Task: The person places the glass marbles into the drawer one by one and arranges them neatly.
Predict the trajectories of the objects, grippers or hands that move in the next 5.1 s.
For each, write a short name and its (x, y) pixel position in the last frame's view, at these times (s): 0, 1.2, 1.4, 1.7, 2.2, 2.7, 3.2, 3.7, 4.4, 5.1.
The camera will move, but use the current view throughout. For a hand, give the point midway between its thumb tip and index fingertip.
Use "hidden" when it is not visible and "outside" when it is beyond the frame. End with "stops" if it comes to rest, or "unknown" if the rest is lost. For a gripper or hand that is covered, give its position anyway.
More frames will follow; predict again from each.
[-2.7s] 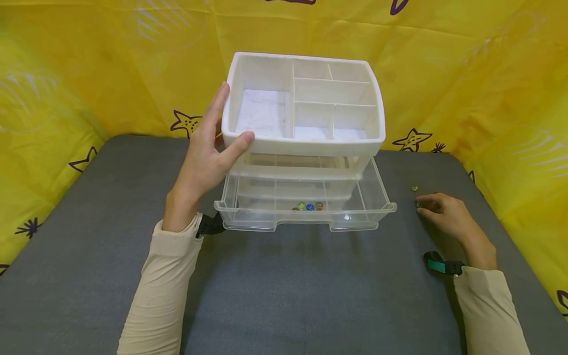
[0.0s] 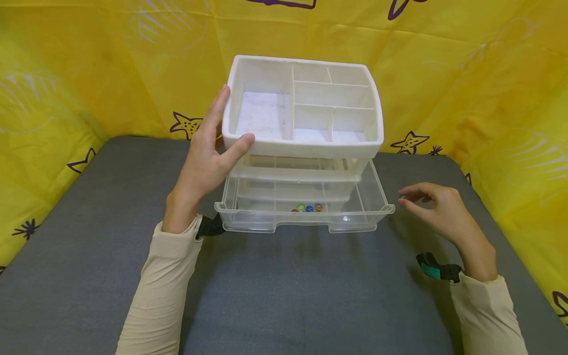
green glass marble: (402, 196) (400, 195) (398, 194) (399, 186) (393, 173) (381, 169) (359, 173) (339, 177) (328, 190) (327, 197)
right hand: (399, 200) (398, 200) (395, 199) (397, 190) (389, 178) (377, 177) (357, 180) (335, 184) (325, 196) (322, 202)

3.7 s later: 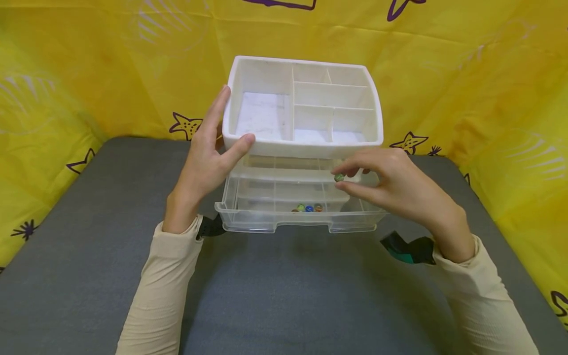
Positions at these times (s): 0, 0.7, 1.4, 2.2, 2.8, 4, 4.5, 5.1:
green glass marble: (339, 177) (328, 190) (327, 197) (292, 207) stops
right hand: (335, 184) (325, 196) (322, 202) (335, 191) (363, 182) (393, 190) (398, 197) (409, 201)

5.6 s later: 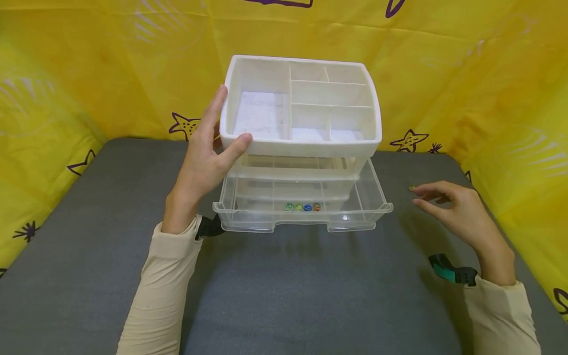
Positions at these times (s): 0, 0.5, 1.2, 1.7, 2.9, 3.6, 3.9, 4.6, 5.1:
amber glass marble: hidden hidden hidden hidden (436, 213) (432, 211) (429, 209) (428, 205) (424, 202)
right hand: (414, 200) (421, 201) (425, 204) (429, 206) (435, 215) (429, 213) (428, 211) (426, 208) (423, 204)

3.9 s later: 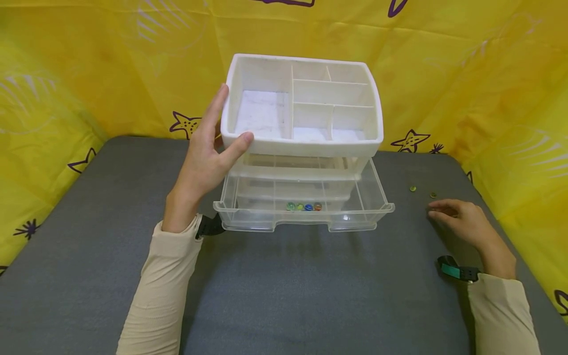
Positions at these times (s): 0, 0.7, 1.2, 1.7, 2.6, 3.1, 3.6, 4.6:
amber glass marble: (430, 209) (429, 205) (425, 202) (422, 197) (419, 193) (419, 192) (415, 191) (408, 182)
right hand: (429, 211) (427, 208) (424, 205) (421, 200) (416, 197) (416, 196) (413, 195) (406, 186)

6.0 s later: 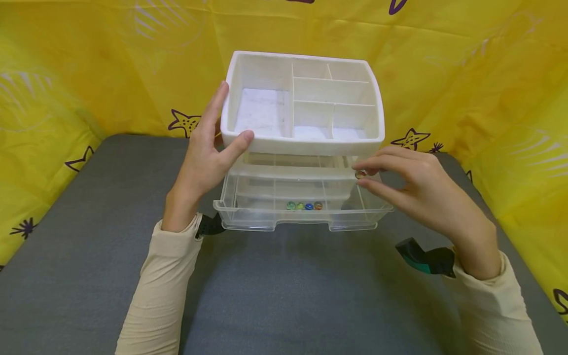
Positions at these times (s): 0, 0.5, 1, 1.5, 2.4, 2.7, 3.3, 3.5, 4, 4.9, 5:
amber glass marble: (360, 175) (346, 180) (334, 188) (330, 200) (324, 208) stops
right hand: (358, 182) (340, 186) (330, 195) (326, 206) (328, 197) (344, 185) (375, 176) (379, 175) (388, 173) (395, 173) (395, 173)

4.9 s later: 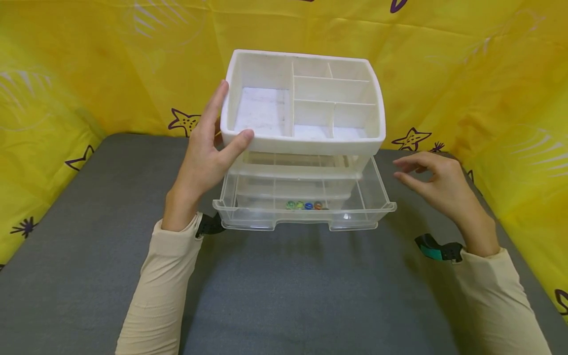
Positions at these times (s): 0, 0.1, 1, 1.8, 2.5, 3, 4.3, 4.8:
right hand: (395, 172) (396, 172) (402, 178) (409, 185) stops

